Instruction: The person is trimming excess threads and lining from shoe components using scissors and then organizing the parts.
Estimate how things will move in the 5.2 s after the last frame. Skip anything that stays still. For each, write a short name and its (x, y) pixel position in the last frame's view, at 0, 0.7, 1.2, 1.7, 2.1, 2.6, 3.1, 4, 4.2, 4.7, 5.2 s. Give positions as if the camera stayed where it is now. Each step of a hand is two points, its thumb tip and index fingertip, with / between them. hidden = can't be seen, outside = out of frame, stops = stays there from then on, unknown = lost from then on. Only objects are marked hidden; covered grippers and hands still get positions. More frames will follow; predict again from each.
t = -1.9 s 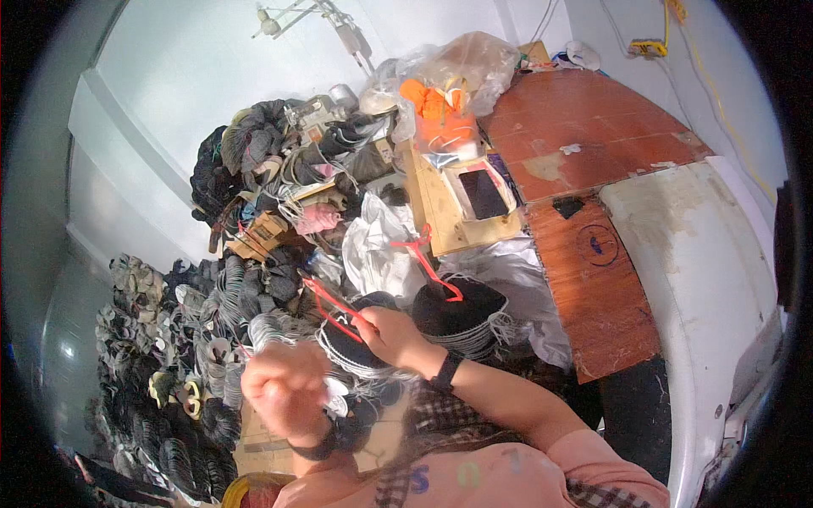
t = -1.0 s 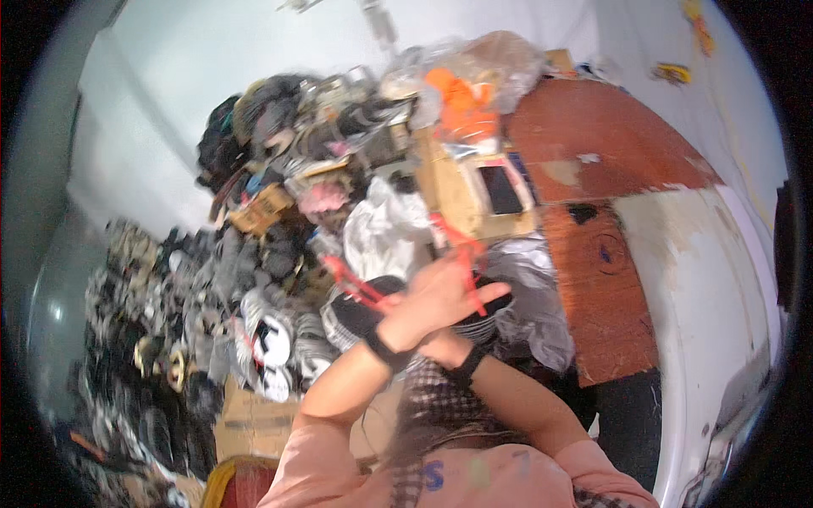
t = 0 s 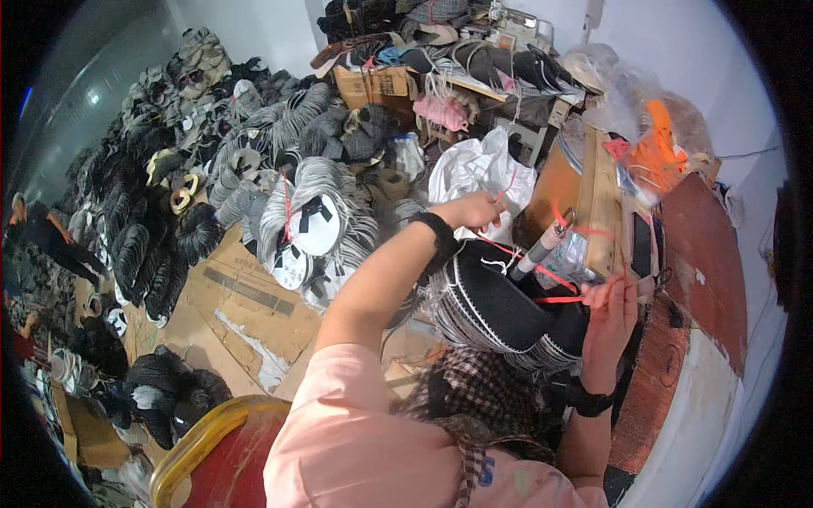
red plastic string: (553, 279) (568, 274) (536, 250) (538, 281) (512, 291) (522, 292) (521, 273) (534, 264) (533, 240) (516, 250) (502, 257)
left hand: (505, 209)/(489, 222) (562, 271)/(561, 274) (553, 243)/(546, 254) (551, 285)/(534, 283) (499, 256)/(486, 252) (530, 234)/(516, 244) (515, 212)/(505, 226) (536, 250)/(522, 261) (527, 225)/(515, 231) (545, 228)/(547, 231) (509, 266)/(513, 262)
right hand: (615, 284)/(601, 286) (603, 296)/(593, 286) (513, 300)/(522, 281) (529, 280)/(539, 264) (516, 353)/(511, 367) (527, 347)/(531, 345) (546, 301)/(534, 310) (590, 245)/(572, 253) (548, 243)/(557, 225) (517, 263)/(509, 264) (525, 265)/(527, 260)

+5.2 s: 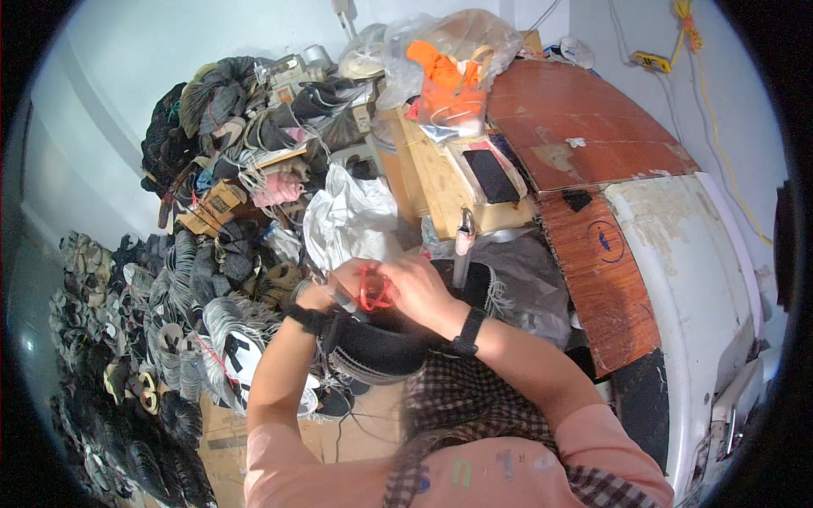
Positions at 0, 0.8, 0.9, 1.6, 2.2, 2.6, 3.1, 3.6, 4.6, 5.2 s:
red plastic string: (372, 290) (390, 287) (388, 283) (384, 305) (389, 295) (380, 305) (380, 303) (397, 312) (384, 142) hidden
bundle of black and white shoe uppers: (406, 330) (406, 330) (406, 330) (406, 330) (406, 330) (406, 330) (406, 330) (406, 330) (435, 237) (120, 282)
left hand: (382, 293)/(384, 286) (376, 282)/(381, 282) (374, 279)/(378, 279) (361, 282)/(362, 281) (378, 271)/(373, 274) (393, 290)/(397, 288) (359, 286)/(365, 285) (296, 329)/(308, 327) (374, 340)/(366, 332) (194, 391)/(181, 363)
right hand: (391, 284)/(389, 279) (398, 269)/(393, 277) (397, 271)/(391, 279) (407, 283)/(399, 291) (391, 271)/(384, 279) (396, 280)/(393, 277) (405, 312)/(420, 311) (490, 327)/(487, 324) (542, 301)/(530, 296) (79, 184)/(103, 143)

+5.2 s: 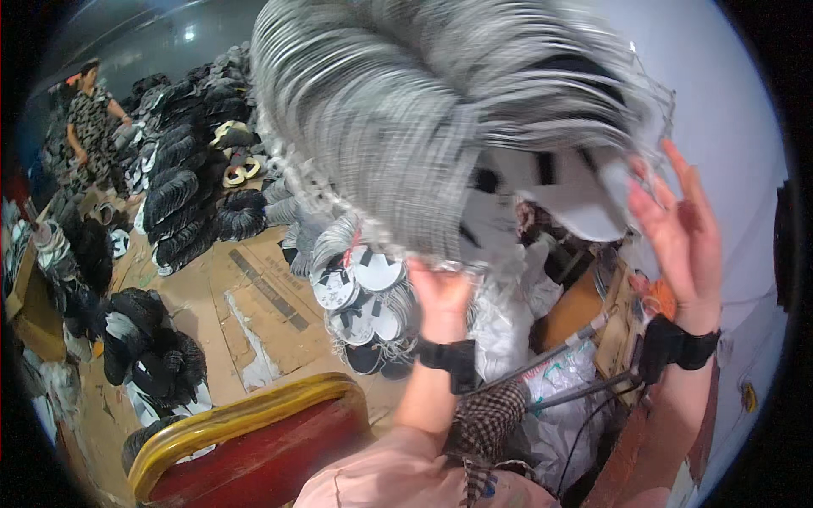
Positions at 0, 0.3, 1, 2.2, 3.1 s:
bundle of black and white shoe uppers: (451, 127) (287, 227) (272, 287) (272, 287) hidden
left hand: (408, 243)/(436, 222) (359, 278)/(356, 269) (522, 367)/(524, 370) outside unknown
right hand: (687, 186)/(660, 153) (561, 319)/(556, 282) (624, 420)/(623, 409) outside unknown

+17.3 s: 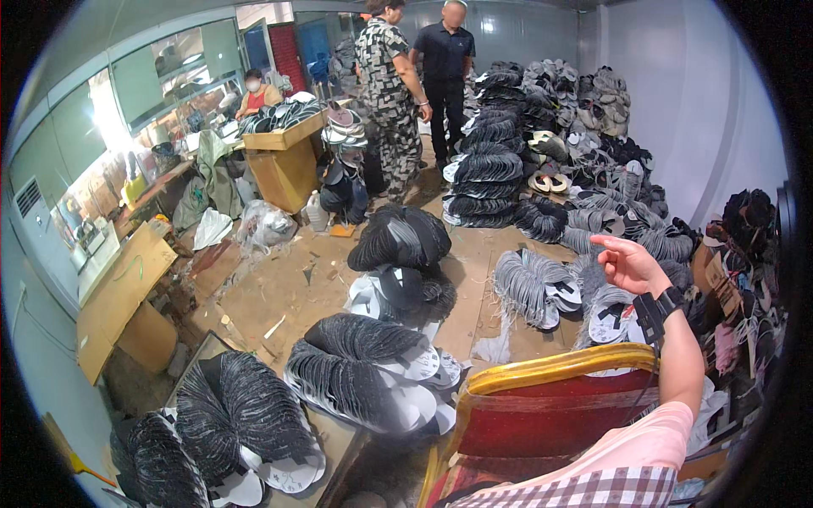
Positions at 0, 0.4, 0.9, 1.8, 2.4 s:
right hand: (607, 239)/(595, 238) (609, 233)/(597, 231) (632, 214)/(620, 208) (297, 460)/(288, 453) (255, 448)/(252, 431)

